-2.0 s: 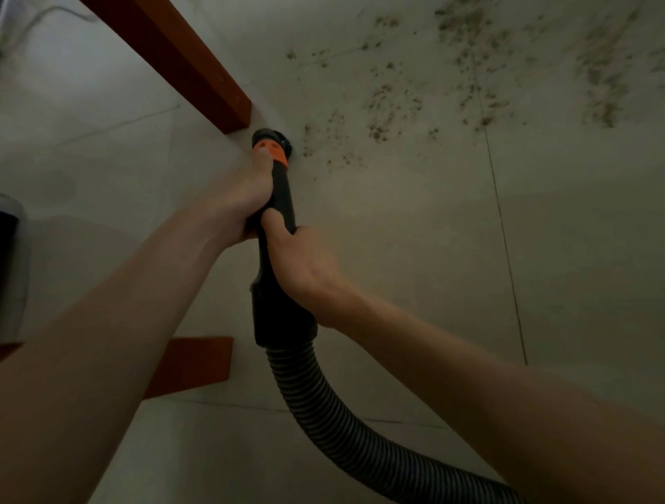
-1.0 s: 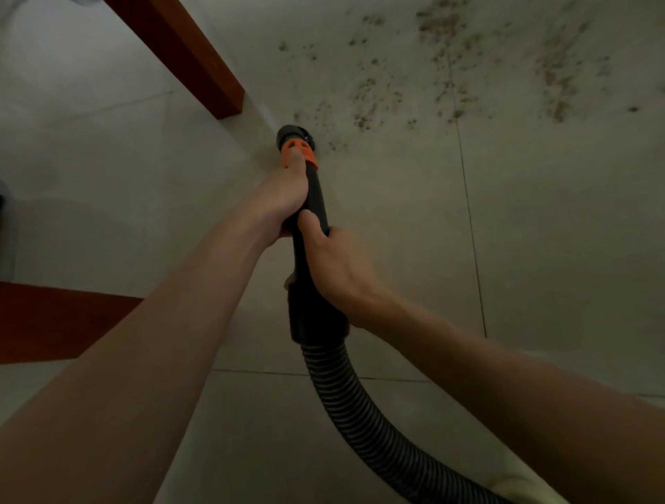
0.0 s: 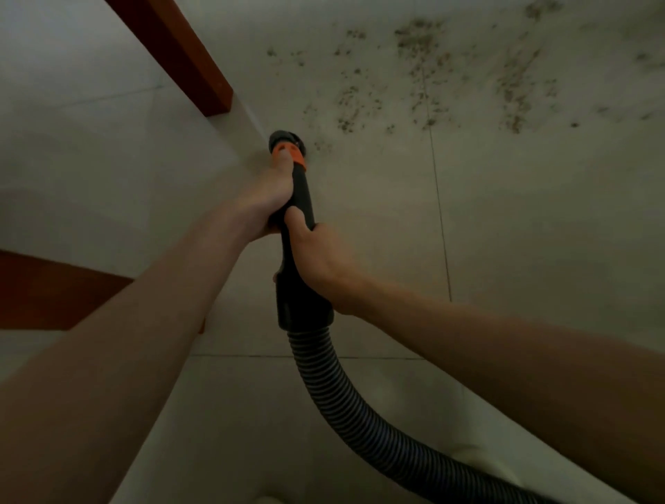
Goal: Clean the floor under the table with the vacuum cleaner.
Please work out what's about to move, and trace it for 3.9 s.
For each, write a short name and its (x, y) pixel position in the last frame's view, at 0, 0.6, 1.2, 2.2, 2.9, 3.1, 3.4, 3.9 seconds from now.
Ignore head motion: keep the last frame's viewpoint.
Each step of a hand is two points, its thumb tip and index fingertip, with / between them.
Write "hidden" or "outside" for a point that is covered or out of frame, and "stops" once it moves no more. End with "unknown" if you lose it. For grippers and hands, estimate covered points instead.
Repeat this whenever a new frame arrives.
black and orange vacuum hose handle: (297, 287) (341, 323) (350, 297) (335, 230) (339, 275) (354, 301) (366, 296) (358, 245)
left hand: (288, 151)/(302, 189) (318, 173)/(334, 209) (328, 155)/(339, 200) (314, 108)/(324, 148) (327, 134)/(333, 166) (342, 153)/(350, 188) (367, 146)/(376, 194) (363, 111)/(373, 156)
right hand: (282, 209)/(281, 257) (325, 243)/(324, 290) (336, 222)/(328, 265) (323, 159)/(324, 201) (328, 195)/(321, 240) (345, 219)/(340, 259) (362, 215)/(350, 255) (356, 168)/(348, 210)

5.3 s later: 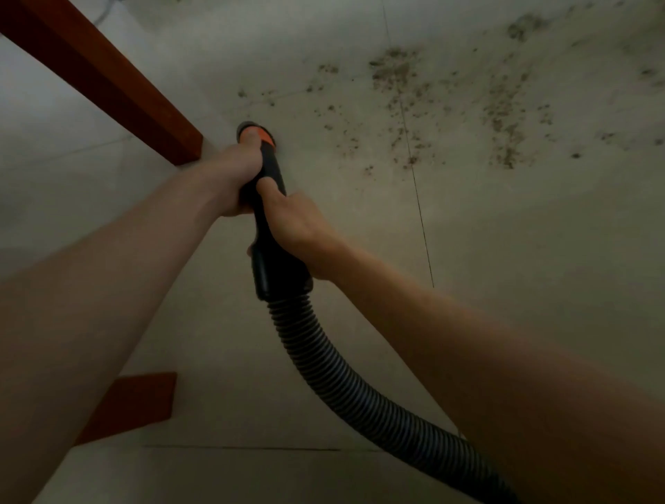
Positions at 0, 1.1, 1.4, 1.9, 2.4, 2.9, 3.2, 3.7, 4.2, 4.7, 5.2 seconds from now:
black and orange vacuum hose handle: (275, 260) (404, 414) (408, 426) (375, 362) (353, 291) (349, 258) (344, 303) (398, 375) (485, 331) (487, 285) (428, 248)
left hand: (259, 133)/(264, 164) (367, 228)/(390, 275) (387, 227)/(414, 286) (367, 182)/(389, 238) (351, 136)/(372, 188) (355, 125)/(364, 165) (343, 151)/(362, 194) (381, 201)/(407, 251) (453, 191)/(437, 216) (457, 156)/(445, 185) (416, 137)/(416, 157)
right hand: (254, 189)/(258, 219) (378, 344)/(370, 400) (397, 339)/(398, 396) (374, 267)/(374, 315) (349, 199)/(346, 242) (347, 170)/(338, 210) (340, 207)/(338, 252) (391, 284)/(383, 342) (475, 257)/(453, 301) (466, 214)/(444, 244) (417, 181)/(394, 207)

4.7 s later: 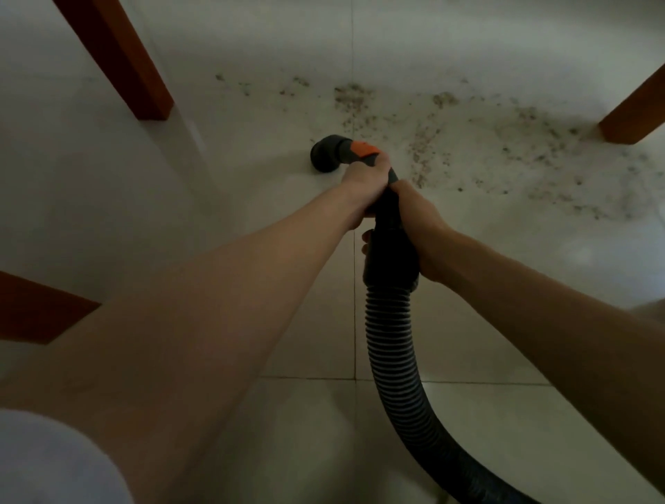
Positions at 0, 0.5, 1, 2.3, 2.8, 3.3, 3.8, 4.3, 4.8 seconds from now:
black and orange vacuum hose handle: (390, 245) (355, 217) (341, 192) (298, 277) (320, 258) (326, 230) (329, 202) (330, 172) (324, 178)
left hand: (383, 154)/(373, 178) (359, 138)/(358, 155) (341, 121)/(336, 135) (357, 167)/(349, 207) (370, 164)/(366, 194) (367, 142)/(362, 171) (366, 120)/(356, 146) (366, 99)/(368, 132) (366, 106)/(359, 135)
right hand: (382, 188)/(366, 210) (356, 164)/(337, 178) (339, 140)/(328, 158) (332, 208)/(308, 229) (357, 193)/(327, 222) (356, 165)/(334, 184) (358, 140)/(335, 155) (359, 113)/(336, 130) (361, 120)/(335, 138)

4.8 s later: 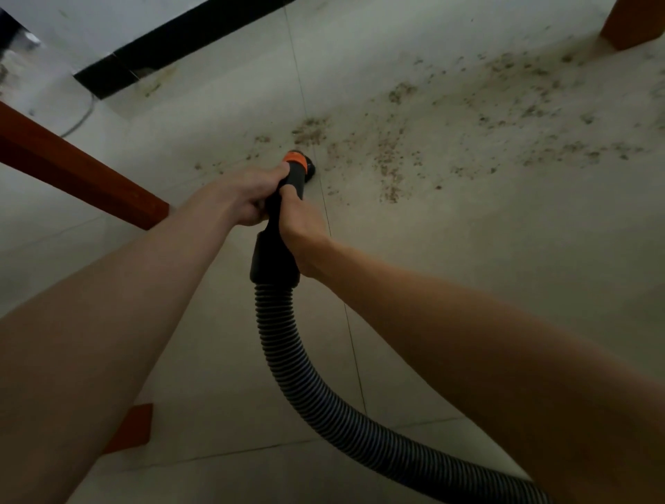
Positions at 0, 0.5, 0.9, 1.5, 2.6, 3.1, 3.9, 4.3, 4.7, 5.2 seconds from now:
black and orange vacuum hose handle: (273, 248) (285, 238) (299, 228) (303, 282) (326, 312) (374, 301) (447, 279) (442, 285) (396, 296) (418, 264)
left hand: (289, 166)/(299, 190) (301, 157)/(311, 183) (312, 149)/(321, 172) (312, 192)/(323, 210) (351, 206)/(359, 231) (412, 193)/(415, 223) (488, 187)/(484, 210) (453, 190)/(451, 212) (392, 189)/(399, 215) (434, 157)/(438, 184)
right hand: (277, 190)/(270, 209) (288, 181)/(281, 202) (300, 171)/(290, 197) (300, 222)/(290, 243) (340, 244)/(324, 275) (396, 233)/(375, 258) (472, 206)/(448, 236) (450, 217)/(428, 237) (391, 230)/(377, 265) (424, 201)/(407, 231)

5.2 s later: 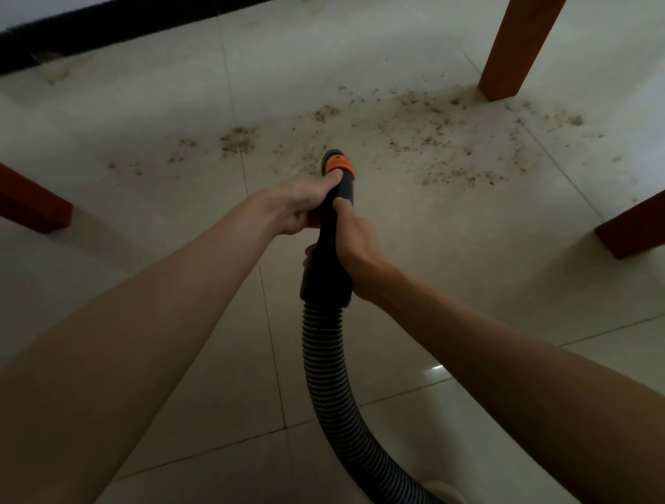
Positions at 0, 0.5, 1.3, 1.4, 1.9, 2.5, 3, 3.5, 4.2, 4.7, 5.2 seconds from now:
black and orange vacuum hose handle: (326, 264) (280, 272) (273, 245) (270, 241) (270, 245) (284, 260) (281, 244) (287, 237) (298, 226) (364, 346) (378, 440)
left hand: (339, 170)/(342, 193) (279, 182)/(282, 199) (270, 165)/(276, 184) (268, 164)/(272, 181) (278, 167)/(281, 183) (292, 175)/(293, 191) (286, 161)/(287, 177) (298, 157)/(300, 174) (313, 148)/(315, 164) (353, 215)/(374, 250) (368, 273)/(394, 315)
right hand: (330, 208)/(316, 235) (275, 213)/(265, 243) (266, 188)/(261, 217) (263, 184)/(259, 214) (272, 189)/(263, 217) (290, 200)/(278, 233) (281, 181)/(270, 222) (289, 180)/(277, 210) (304, 169)/(291, 197) (341, 257)/(337, 306) (363, 349)/(352, 374)

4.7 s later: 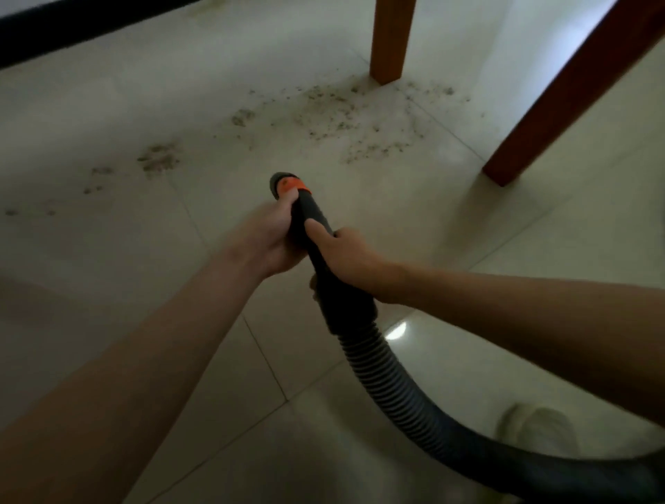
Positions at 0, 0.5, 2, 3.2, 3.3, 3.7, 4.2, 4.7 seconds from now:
black and orange vacuum hose handle: (339, 290) (371, 344) (350, 235) (353, 225) (358, 226) (363, 240) (377, 227) (365, 216)
left hand: (299, 187)/(325, 212) (328, 221)/(356, 247) (332, 143)/(349, 171) (337, 136)/(358, 164) (349, 136)/(366, 168) (367, 148)/(385, 179) (386, 135)/(392, 171) (370, 128)/(369, 164)
right hand: (300, 220)/(308, 263) (342, 270)/(338, 299) (350, 185)/(337, 214) (355, 173)/(351, 203) (367, 172)/(360, 203) (386, 182)/(367, 213) (402, 169)/(386, 200) (387, 159)/(375, 189)

